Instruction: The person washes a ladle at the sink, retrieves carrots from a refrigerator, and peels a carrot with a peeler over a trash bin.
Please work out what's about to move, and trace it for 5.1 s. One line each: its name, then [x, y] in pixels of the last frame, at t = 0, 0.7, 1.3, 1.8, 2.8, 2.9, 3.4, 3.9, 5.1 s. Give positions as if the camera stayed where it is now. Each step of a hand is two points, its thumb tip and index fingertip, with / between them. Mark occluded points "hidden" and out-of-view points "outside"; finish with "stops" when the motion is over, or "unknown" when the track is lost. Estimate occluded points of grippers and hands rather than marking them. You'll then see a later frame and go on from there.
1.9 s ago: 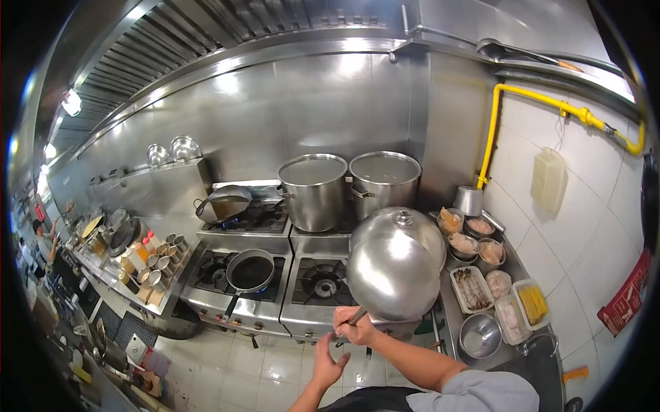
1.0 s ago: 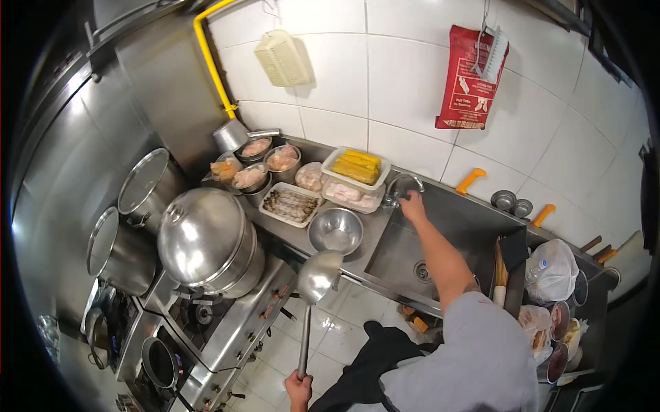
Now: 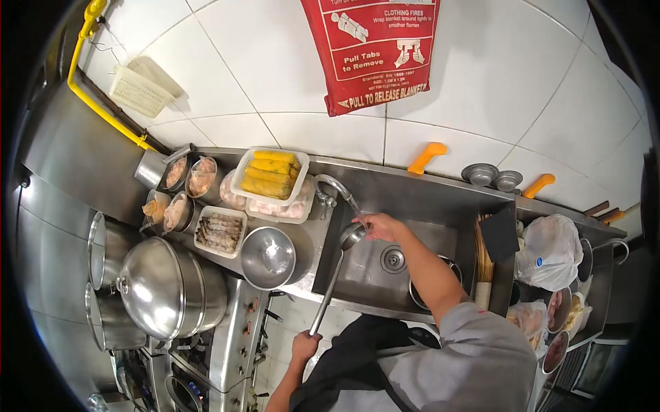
long-handled steel ladle: [348, 242] [338, 255] [342, 255] [339, 252] [350, 249] [351, 249] [349, 252] [346, 254] [352, 256]
left hand: [319, 335]/[314, 338] [307, 340]/[299, 342] [306, 340]/[299, 341] [305, 339]/[298, 339] [317, 330]/[305, 339] [317, 329]/[304, 340] [317, 326]/[299, 340] [317, 333]/[305, 346] [318, 334]/[303, 347]
right hand: [361, 219]/[354, 223] [359, 243]/[351, 232] [366, 240]/[357, 232] [362, 238]/[355, 231] [360, 228]/[360, 224] [362, 229]/[361, 224] [360, 230]/[367, 227] [357, 233]/[364, 229] [358, 235]/[361, 226]

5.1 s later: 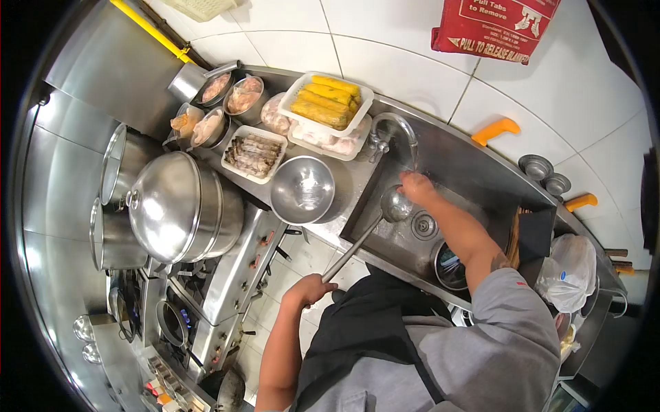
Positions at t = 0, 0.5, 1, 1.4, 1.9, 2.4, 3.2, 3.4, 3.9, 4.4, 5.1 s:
long-handled steel ladle: [392, 209] [376, 214] [372, 222] [376, 231] [382, 229] [375, 231] [377, 232] [375, 232] [379, 233] [390, 200] [383, 221]
left hand: [338, 285]/[317, 296] [318, 293]/[306, 290] stops
right hand: [400, 190]/[405, 181] [407, 208]/[399, 201] [411, 213]/[405, 209] [408, 228]/[401, 214] [409, 225]/[401, 211] [407, 226]/[401, 212] [411, 220]/[404, 211] [410, 219]/[404, 210] [411, 217]/[405, 205] [417, 187]/[415, 191] [416, 208]/[413, 215]

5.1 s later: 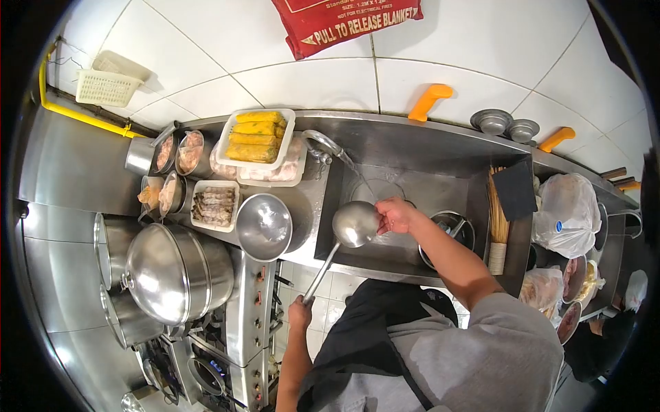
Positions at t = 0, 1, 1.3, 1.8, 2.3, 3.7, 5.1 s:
long-handled steel ladle: [351, 230] [348, 211] [342, 219] [346, 213] [352, 212] [336, 244] [337, 234]
left hand: [314, 298]/[304, 303] [306, 303]/[296, 304] [310, 316]/[302, 319] [306, 302]/[297, 295] [319, 298]/[309, 298] [321, 301]/[312, 304] [318, 295]/[308, 300]
right hand: [376, 209]/[374, 217] [365, 192]/[372, 193] [364, 196]/[359, 200] [371, 200]/[365, 192] [354, 193]/[355, 184] [372, 222]/[342, 212] [368, 216]/[355, 209]

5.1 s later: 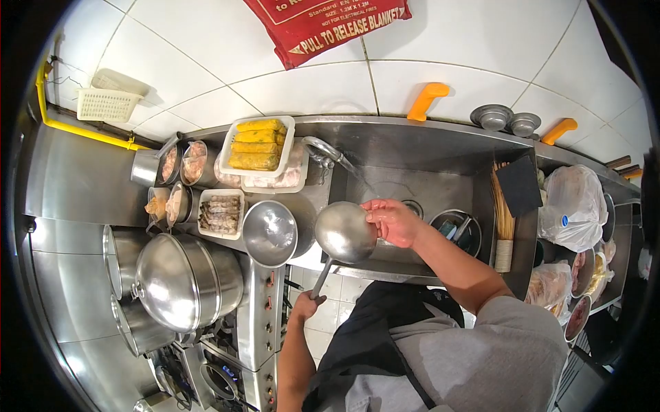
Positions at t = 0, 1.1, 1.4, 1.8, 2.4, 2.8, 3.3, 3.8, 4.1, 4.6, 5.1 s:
long-handled steel ladle: [342, 238] [345, 231] [353, 203] [365, 209] [361, 217] [367, 192] [364, 207] [361, 208] [370, 209] [348, 206] [347, 207]
left hand: [326, 299]/[317, 304] [329, 299]/[320, 305] [336, 296]/[328, 302] [336, 288]/[324, 289] [332, 278]/[320, 278] [339, 285]/[328, 283] [337, 288]/[327, 288] [333, 285]/[337, 301] [331, 296]/[334, 312] [327, 287]/[330, 306] [328, 289]/[330, 308]
right hand: [370, 219]/[357, 213] [377, 213]/[362, 205] [370, 186]/[368, 191] [358, 190]/[364, 187] [356, 200]/[364, 179] [388, 192]/[391, 181] [371, 196]/[370, 188] [367, 179]/[364, 183] [368, 178]/[361, 186] [350, 189]/[359, 180] [346, 195]/[355, 185]

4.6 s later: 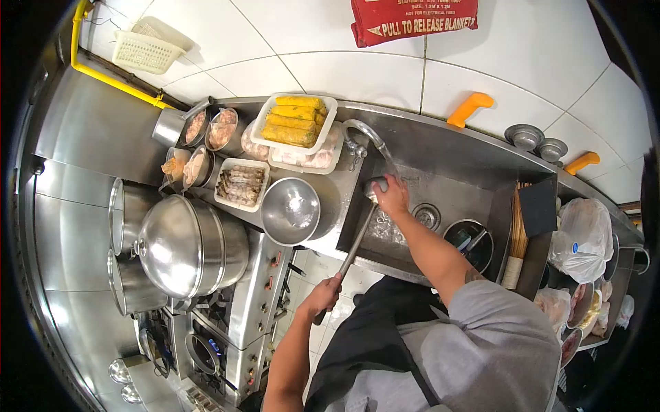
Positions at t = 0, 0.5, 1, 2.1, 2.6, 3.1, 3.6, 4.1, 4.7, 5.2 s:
long-handled steel ladle: [374, 197] [373, 198] [375, 202] [392, 203] [384, 201] [385, 202] [381, 208] [389, 208] [385, 208] [381, 204]
right hand: [378, 181]/[388, 174] [373, 186]/[382, 179] [372, 187]/[373, 177] [383, 180]/[385, 184] stops

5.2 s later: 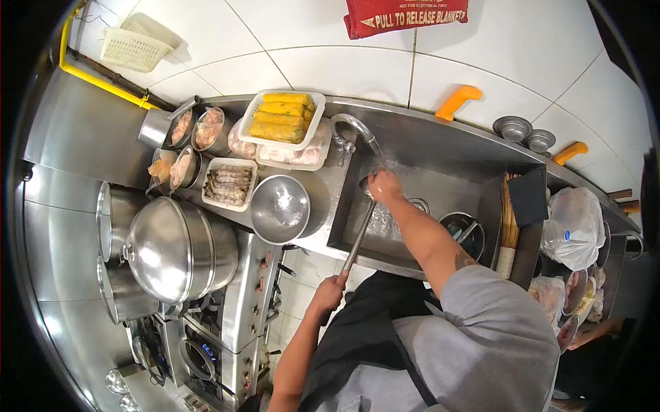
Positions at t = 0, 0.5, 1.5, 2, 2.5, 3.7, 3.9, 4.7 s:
long-handled steel ladle: [371, 199] [371, 190] [387, 208] [377, 208] [384, 199] [324, 276] [321, 282] outside
left hand: [346, 271]/[342, 290] [345, 271]/[344, 291] [336, 278]/[328, 274] [330, 286]/[324, 287] [340, 253]/[335, 253] [294, 323]/[290, 321] [300, 335]/[297, 332] outside
right hand: [370, 175]/[378, 176] [377, 172]/[383, 172] [383, 195]/[385, 193] [373, 178]/[375, 175] [367, 220]/[366, 219] [337, 181]/[333, 166] [347, 190]/[343, 176] [273, 323]/[273, 313]

